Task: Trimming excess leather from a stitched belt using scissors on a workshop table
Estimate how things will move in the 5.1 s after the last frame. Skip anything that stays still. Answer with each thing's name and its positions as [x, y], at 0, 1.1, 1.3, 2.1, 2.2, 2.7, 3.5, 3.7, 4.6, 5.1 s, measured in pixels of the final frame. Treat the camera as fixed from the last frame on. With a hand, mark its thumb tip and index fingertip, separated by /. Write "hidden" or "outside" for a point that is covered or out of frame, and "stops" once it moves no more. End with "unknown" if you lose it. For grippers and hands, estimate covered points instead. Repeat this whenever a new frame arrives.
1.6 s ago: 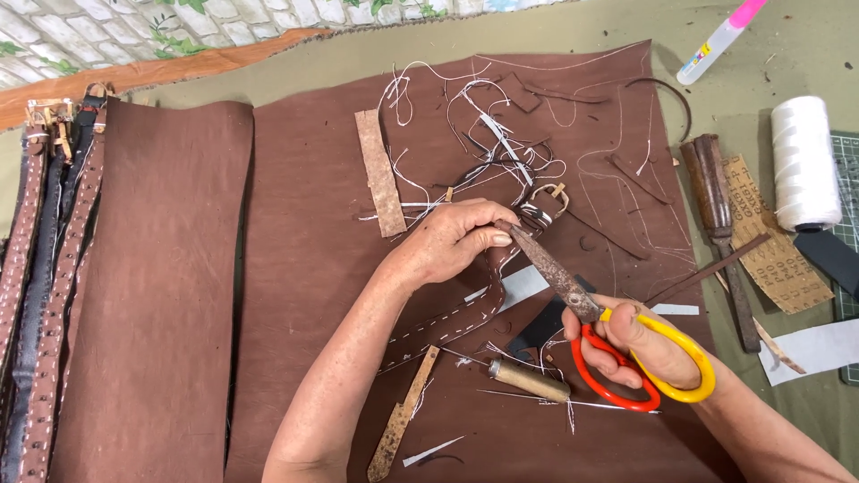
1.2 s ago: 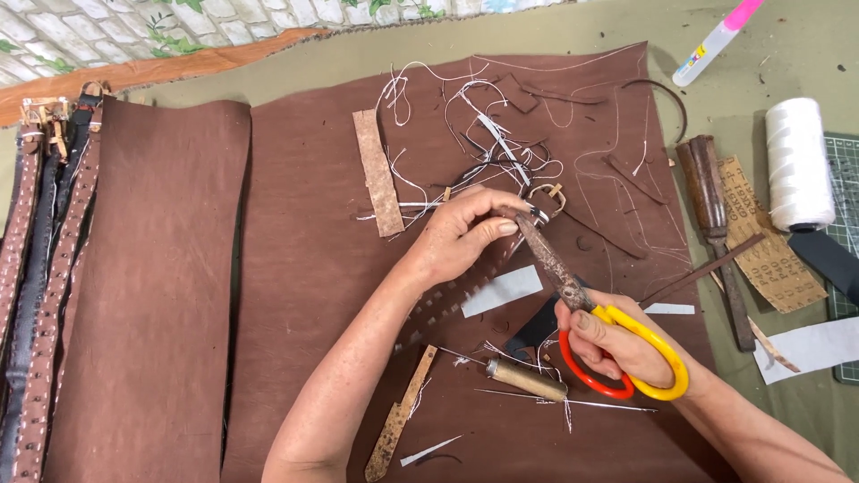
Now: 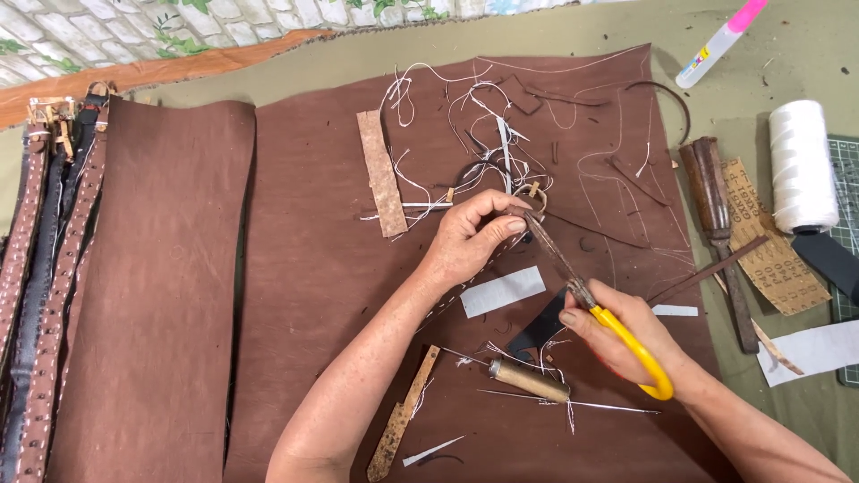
brown stitched leather belt with buckle: [505, 241] [511, 216] [511, 213] [515, 213] [514, 213] [512, 218] [507, 226] [508, 226] [501, 249] [513, 236]
left hand: [525, 225]/[529, 207] [513, 213]/[521, 196] [516, 214]/[525, 196] [516, 216]/[523, 196] [517, 215]/[525, 199] [516, 224]/[525, 210] [510, 228]/[525, 222] [512, 228]/[528, 221] [520, 225]/[529, 206] [524, 222]/[522, 201]
right hand: [574, 318]/[565, 316] [631, 294]/[564, 320] [617, 292]/[564, 319] [616, 289]/[565, 320] [614, 289]/[565, 323] [600, 296]/[566, 332] [573, 327]/[569, 342] [591, 319]/[574, 341] [606, 299]/[572, 327] [570, 324]/[558, 314]

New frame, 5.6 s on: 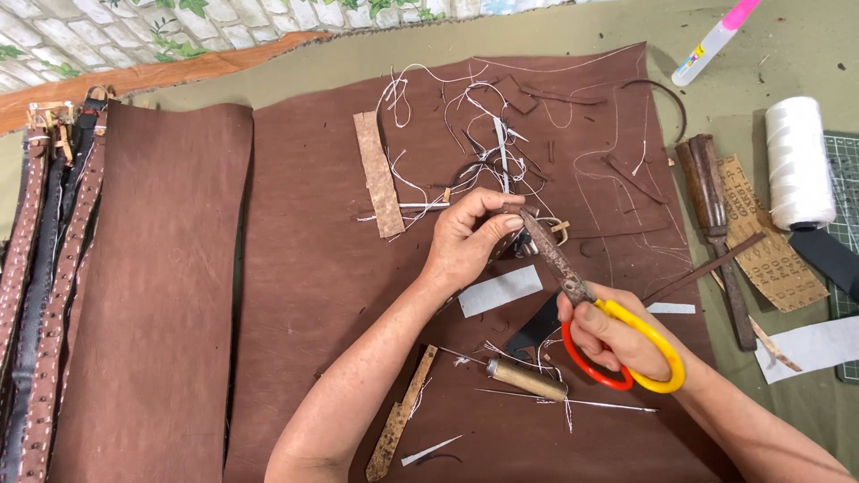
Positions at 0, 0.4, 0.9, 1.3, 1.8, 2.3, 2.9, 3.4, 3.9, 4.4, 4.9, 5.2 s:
scissors with red and yellow handles: [574, 288] [576, 290] [572, 290] [576, 292] [572, 293] [615, 258] [610, 237] stops
brown stitched leather belt with buckle: [507, 239] [507, 233] [505, 235] [507, 236] [497, 247] [494, 243] [472, 236] [478, 235] [481, 235] stops
left hand: [522, 222]/[521, 204] [520, 215]/[518, 193] [521, 215]/[519, 193] [519, 217]/[517, 196] [517, 223]/[521, 207] [514, 210]/[517, 191] [481, 184]/[478, 162] [490, 191]/[488, 170] [494, 192]/[492, 172] [498, 195]/[496, 175] stops
right hand: [579, 303]/[564, 322] [628, 301]/[549, 311] [595, 303]/[554, 319] [593, 303]/[556, 319] [566, 318]/[556, 319] [622, 268]/[584, 277] [613, 239]/[584, 249] [610, 237]/[582, 249] [608, 239]/[581, 250] [603, 239]/[579, 250] stops

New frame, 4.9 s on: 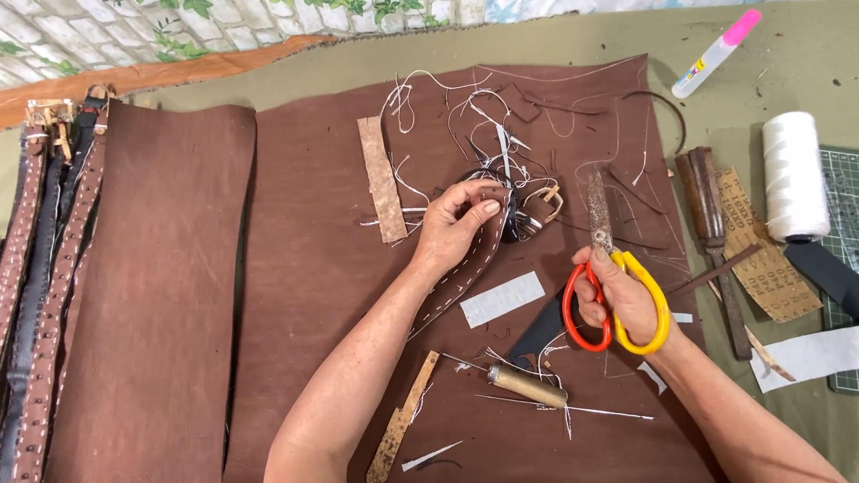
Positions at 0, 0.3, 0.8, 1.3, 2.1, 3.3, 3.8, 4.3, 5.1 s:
scissors with red and yellow handles: [603, 243] [603, 243] [607, 242] [604, 241] [603, 242] [603, 245] [599, 247] [564, 295] [560, 291]
brown stitched leather belt with buckle: [487, 239] [487, 240] [489, 242] [492, 240] [487, 247] [518, 243] [515, 235] [496, 240] [508, 237]
left hand: [502, 204]/[499, 183] [504, 203]/[503, 183] [509, 207]/[506, 185] [507, 209]/[502, 191] [499, 215]/[488, 206] [503, 215]/[508, 196] [533, 230]/[525, 203] [510, 215]/[509, 196] [517, 226]/[516, 205]
right hand: [600, 248]/[577, 256] [599, 246]/[577, 254] [599, 249]/[580, 254] [597, 250]/[578, 255] [595, 250]/[578, 255] [593, 256]/[575, 260] [590, 261]/[573, 264] [589, 302]/[540, 310] [574, 296]/[535, 309]

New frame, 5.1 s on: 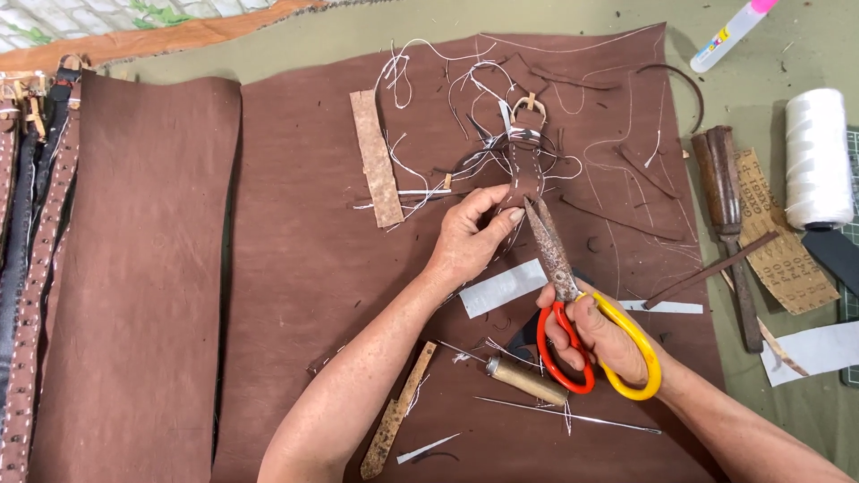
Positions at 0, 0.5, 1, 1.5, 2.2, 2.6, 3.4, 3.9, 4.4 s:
scissors with red and yellow handles: [565, 283] [569, 282] [582, 278] stops
brown stitched leather belt with buckle: [511, 225] [514, 226] [510, 231] [505, 237] stops
left hand: [521, 214]/[521, 191] [521, 214]/[521, 195] [516, 222]/[522, 200] [515, 230]/[524, 211] [510, 214]/[521, 208] [510, 212]/[522, 211] [511, 206]/[521, 207] [518, 204]/[530, 210] [512, 209]/[523, 214]
right hand: [580, 290]/[538, 301] [586, 283]/[547, 303] [575, 292]/[575, 319] [576, 298]/[584, 322] [583, 292]/[576, 315] [600, 295]/[579, 325] [636, 278]/[566, 314] [638, 272]/[567, 319] [616, 273]/[569, 314]

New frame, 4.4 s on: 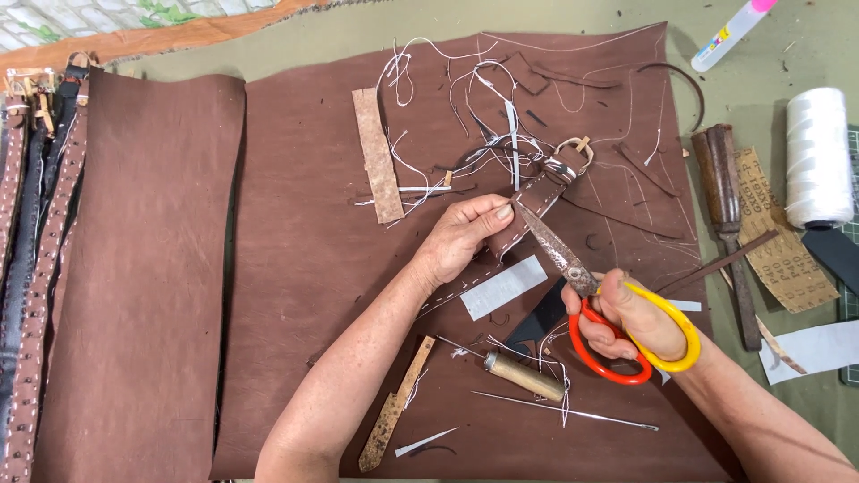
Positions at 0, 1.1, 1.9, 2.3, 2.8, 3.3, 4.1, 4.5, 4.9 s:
brown stitched leather belt with buckle: [503, 237] [504, 217] [500, 226] [501, 226] [501, 226] [514, 209] [514, 218] [513, 224] [498, 227]
left hand: [512, 206]/[524, 211] [513, 229]/[514, 164] [514, 217]/[515, 188] [516, 214]/[516, 192] [516, 213]/[516, 194] [518, 213]/[519, 198] [510, 207]/[517, 209] [509, 209]/[516, 215] [501, 196]/[509, 202]
right hand: [616, 271]/[570, 312] [647, 259]/[571, 296] [612, 275]/[558, 304] [609, 277]/[560, 304] [608, 277]/[560, 305] [586, 299]/[573, 315] [599, 277]/[566, 317] [585, 287]/[574, 316] [600, 266]/[561, 302]

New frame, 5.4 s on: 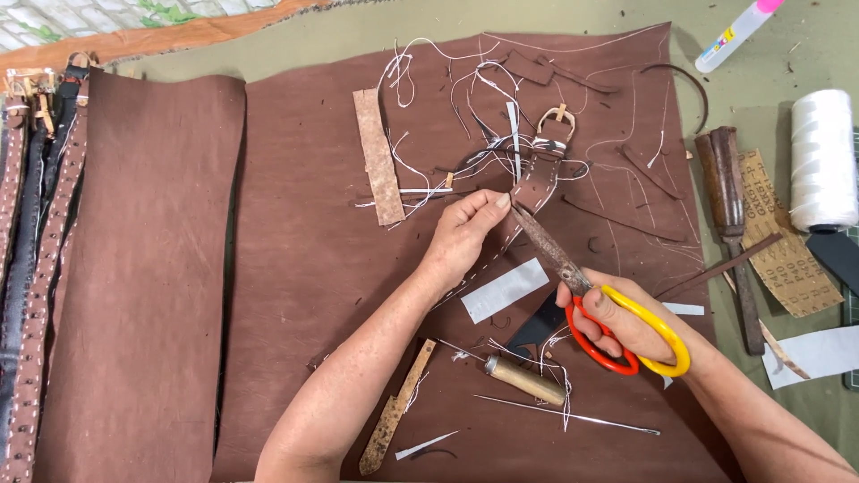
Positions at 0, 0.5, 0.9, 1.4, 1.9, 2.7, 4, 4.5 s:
brown stitched leather belt with buckle: [501, 232] [499, 229] [501, 229] [516, 228] stops
left hand: [509, 198]/[516, 208] [500, 194]/[510, 201] [504, 197]/[512, 205] [515, 215]/[513, 225] [509, 211]/[509, 224] [508, 212]/[509, 224] [504, 202]/[510, 211] [514, 216]/[503, 227]
right hand: [589, 285]/[562, 309] [606, 282]/[564, 313] [605, 278]/[565, 309] [568, 326]/[602, 319] [583, 294]/[563, 323] [568, 310]/[575, 329] [574, 296]/[559, 322] [558, 316]/[573, 333]

